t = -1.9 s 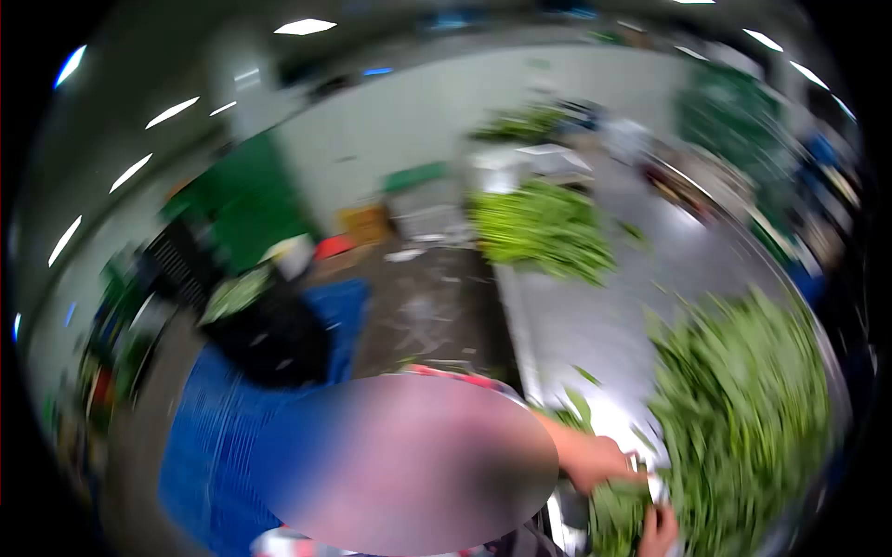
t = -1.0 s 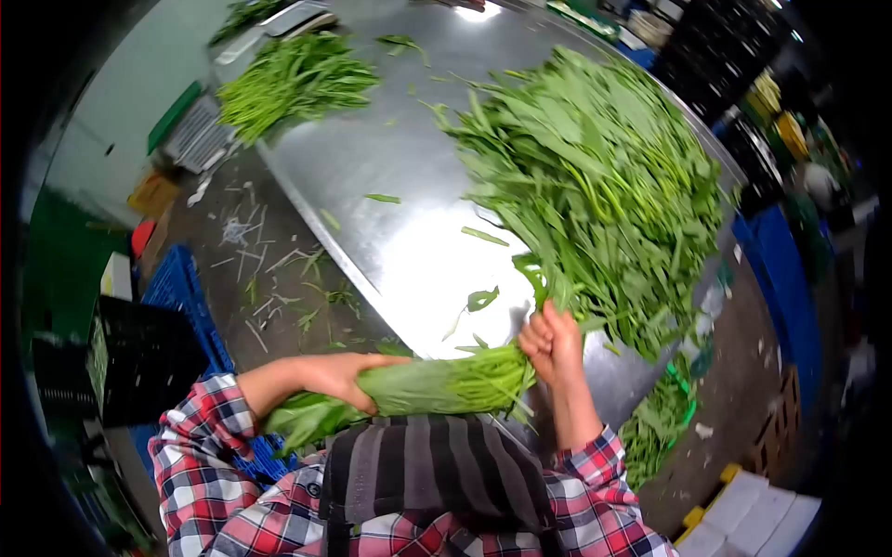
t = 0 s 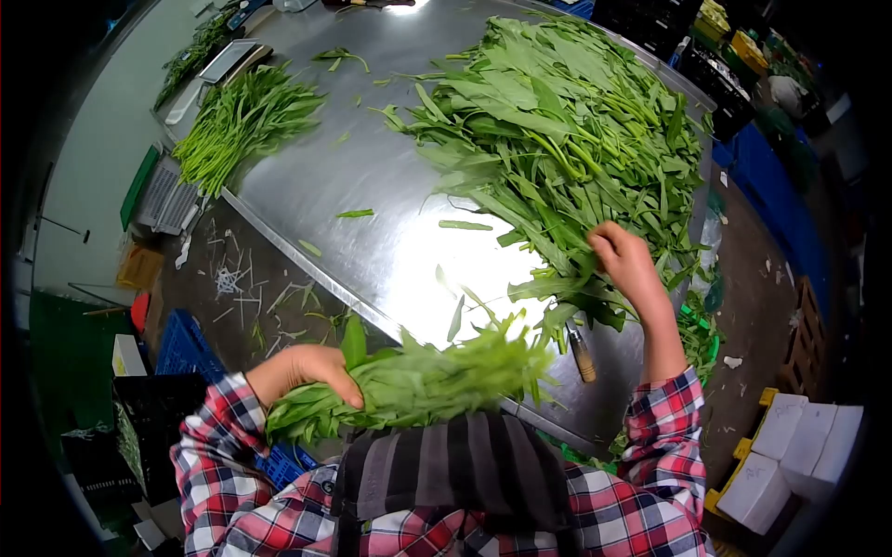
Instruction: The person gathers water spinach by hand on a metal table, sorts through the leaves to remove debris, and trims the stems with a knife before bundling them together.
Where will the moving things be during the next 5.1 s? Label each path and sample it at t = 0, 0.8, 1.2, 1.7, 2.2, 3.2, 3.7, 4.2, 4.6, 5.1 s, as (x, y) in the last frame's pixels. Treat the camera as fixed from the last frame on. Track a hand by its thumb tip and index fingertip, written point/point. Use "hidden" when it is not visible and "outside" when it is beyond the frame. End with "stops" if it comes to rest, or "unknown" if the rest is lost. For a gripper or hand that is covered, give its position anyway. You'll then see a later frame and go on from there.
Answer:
bunch of water spinach: (407, 383) (414, 349) (420, 332) (405, 315) (426, 339) (423, 361) (417, 372) (355, 388) (289, 261) (405, 229)
left hand: (352, 404)/(383, 387) (347, 370)/(387, 357) (353, 380)/(393, 357) (354, 380)/(393, 355) (345, 374)/(386, 350) (331, 390)/(376, 356) (324, 393)/(369, 383) (320, 379)/(357, 375) (280, 228)/(320, 217) (264, 234)/(275, 231)
right hand: (588, 240)/(586, 238) (559, 277)/(574, 243) (523, 253)/(524, 236) (470, 298)/(471, 290) (532, 363)/(523, 352) (544, 353)/(545, 348) (641, 309)/(652, 283) (467, 431)/(433, 380) (359, 335)/(364, 307) (416, 299)/(418, 300)

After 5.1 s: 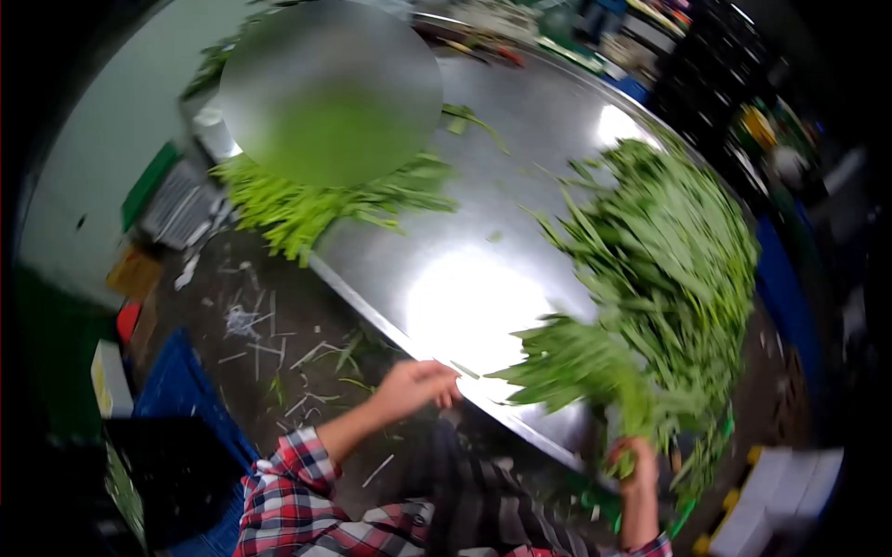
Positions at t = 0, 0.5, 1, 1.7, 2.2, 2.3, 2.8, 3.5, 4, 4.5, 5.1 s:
bunch of water spinach: (592, 373) (574, 381) (563, 392) (561, 393) (556, 394) (555, 393) (560, 400) (560, 391) (564, 396) (560, 394) (550, 397)
left hand: (446, 375)/(453, 367) (542, 460)/(546, 464) (512, 478)/(510, 471) (528, 477)/(538, 470) (523, 468)/(527, 468) (526, 477)/(529, 474) (528, 485)/(534, 474) (526, 483)/(532, 471) (526, 483)/(532, 474) (501, 463)/(513, 454) (486, 470)/(492, 468)
right hand: (615, 443)/(611, 442) (553, 475)/(550, 468) (553, 483)/(545, 476) (558, 482)/(561, 488) (560, 445)/(559, 450) (552, 440)/(557, 446) (572, 450)/(574, 452) (593, 437)/(594, 426) (639, 456)/(652, 442) (569, 480)/(567, 471) (527, 471)/(518, 467)

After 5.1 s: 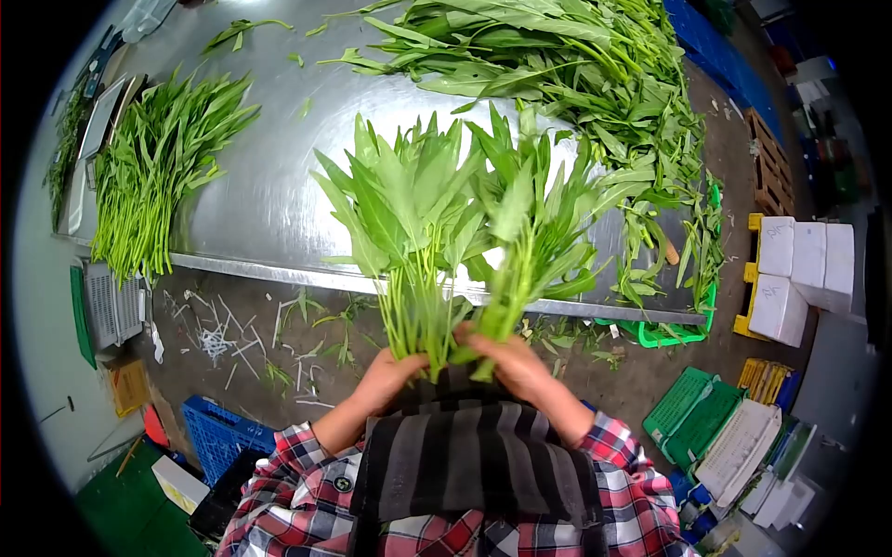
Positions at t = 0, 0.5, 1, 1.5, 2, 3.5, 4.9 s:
bunch of water spinach: (453, 237) (452, 228) (681, 209) (444, 225) (438, 222) (439, 234) (450, 232)
left hand: (424, 359)/(434, 351) (417, 348)/(421, 342) (380, 299)/(388, 292) (436, 321)/(447, 337) (434, 322)/(447, 329) (442, 339)/(450, 334) (442, 331)/(450, 325)
right hand: (470, 340)/(462, 337) (470, 357)/(462, 343) (610, 320)/(608, 308) (461, 330)/(455, 331) (462, 325)/(461, 316) (517, 336)/(522, 327) (498, 365)/(498, 354)

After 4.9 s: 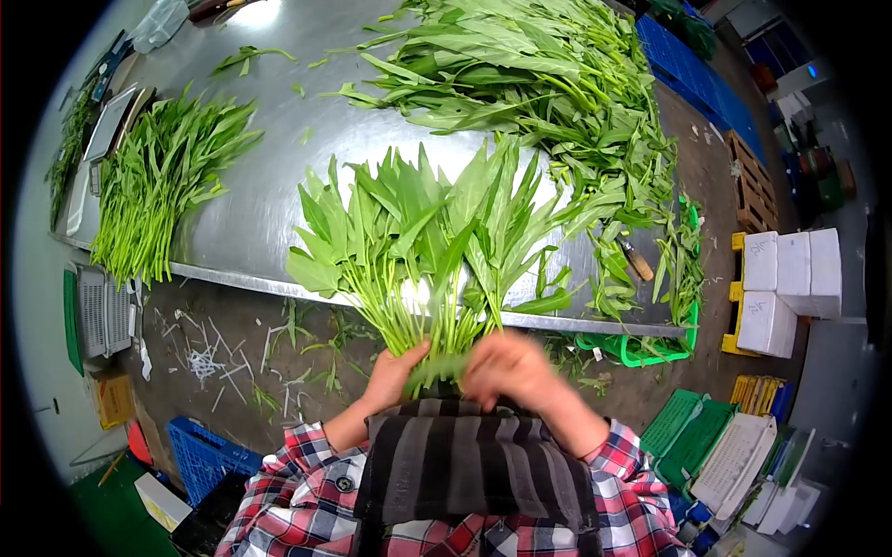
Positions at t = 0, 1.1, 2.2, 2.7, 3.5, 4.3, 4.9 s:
bunch of water spinach: (432, 251) (425, 244) (429, 243) (433, 255) (434, 258) (435, 262) (441, 267)
water spinach leaf: (440, 369) (459, 322) (395, 373) hidden hidden hidden hidden
left hand: (424, 342)/(432, 338) (440, 344)/(449, 344) (451, 355)/(463, 354) (439, 357)/(445, 348) (424, 354)/(431, 335) (419, 365)/(430, 348) (436, 365)/(448, 352)
right hand: (476, 366)/(476, 357) (455, 353)/(478, 313) (427, 422)/(421, 412) (580, 364)/(594, 341) (484, 348)/(474, 351) (490, 349)/(476, 342) (478, 395)/(473, 380)

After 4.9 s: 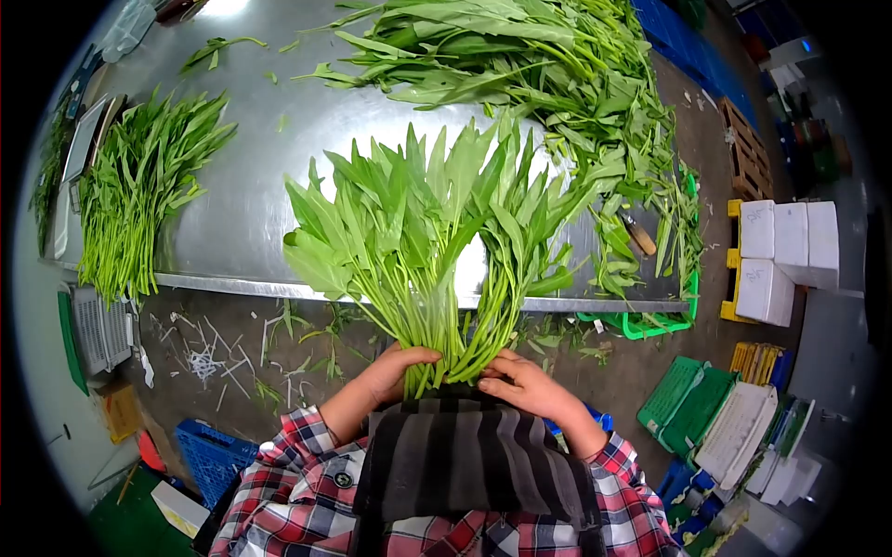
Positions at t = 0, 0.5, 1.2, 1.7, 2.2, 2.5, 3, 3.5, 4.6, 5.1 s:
water spinach leaf: hidden hidden hidden hidden (521, 332) (477, 325) (518, 302) (585, 299) hidden hidden
left hand: (436, 356)/(448, 339) (460, 365)/(469, 349) (459, 369)/(464, 354) (463, 355)/(472, 345) (442, 343)/(461, 346) (446, 347)/(459, 349) (467, 372)/(477, 339) (466, 369)/(477, 356) stops
right hand: (483, 385)/(476, 368) (498, 392)/(491, 383) (609, 331)/(607, 329) (478, 315)/(482, 311) (469, 355)/(469, 343) (456, 384)/(448, 378) (479, 333)/(475, 328) (513, 320)/(516, 313) (525, 308)/(516, 303) (505, 348)/(505, 332)

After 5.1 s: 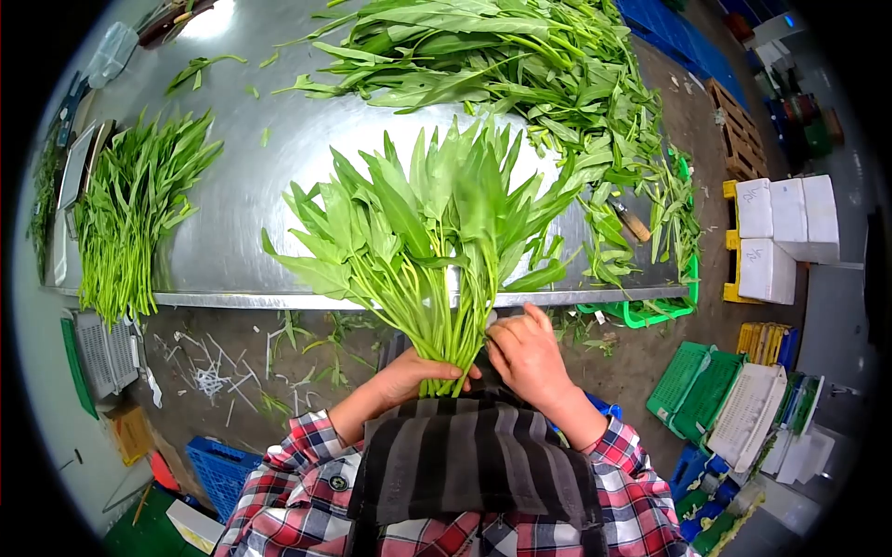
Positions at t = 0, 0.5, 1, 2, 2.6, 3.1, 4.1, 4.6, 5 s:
bunch of water spinach: (435, 248) (431, 248) (430, 250) (419, 250) (427, 244) (414, 260) (410, 219) stops
left hand: (460, 370)/(471, 355) (458, 371)/(469, 359) (454, 364)/(469, 351) (445, 362)/(449, 341) (451, 361)/(458, 346) (456, 389)/(465, 383) (428, 305)/(460, 302) (443, 320)/(459, 313) (439, 309)/(460, 307)
right hand: (498, 345)/(497, 329) (497, 344)/(487, 326) (578, 259)/(583, 244) (541, 255)/(544, 240) (524, 327)/(543, 331) (452, 321)/(417, 311) (448, 362)/(434, 317) (437, 275)/(455, 271) (473, 319)/(472, 311)

